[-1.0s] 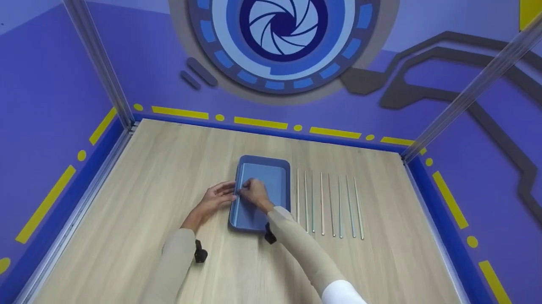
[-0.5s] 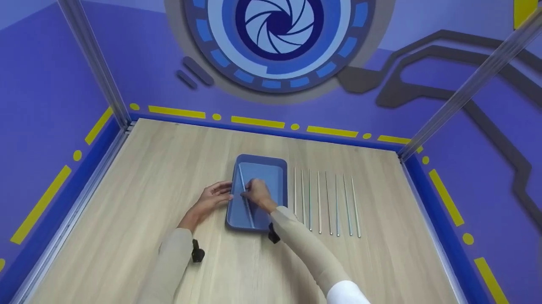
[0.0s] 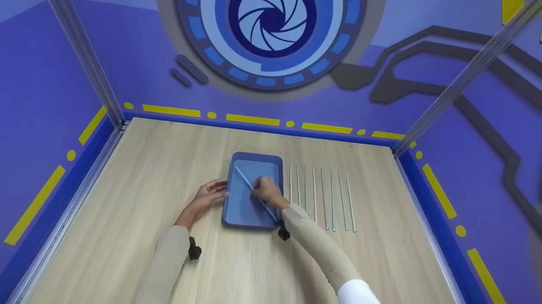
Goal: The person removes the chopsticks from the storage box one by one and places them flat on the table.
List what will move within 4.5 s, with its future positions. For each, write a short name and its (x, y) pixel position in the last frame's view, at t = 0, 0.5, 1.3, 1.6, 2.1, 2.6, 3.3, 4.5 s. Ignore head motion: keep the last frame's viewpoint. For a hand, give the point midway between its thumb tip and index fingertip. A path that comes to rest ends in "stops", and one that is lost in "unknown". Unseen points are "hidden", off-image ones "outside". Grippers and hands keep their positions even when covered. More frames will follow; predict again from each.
light blue chopstick: (256, 193) (260, 190) (267, 187) (272, 186) (288, 186) (308, 187) (341, 197) (360, 204)
right hand: (257, 193) (262, 189) (268, 186) (273, 184) (288, 183) (309, 183) (342, 190) (361, 201)

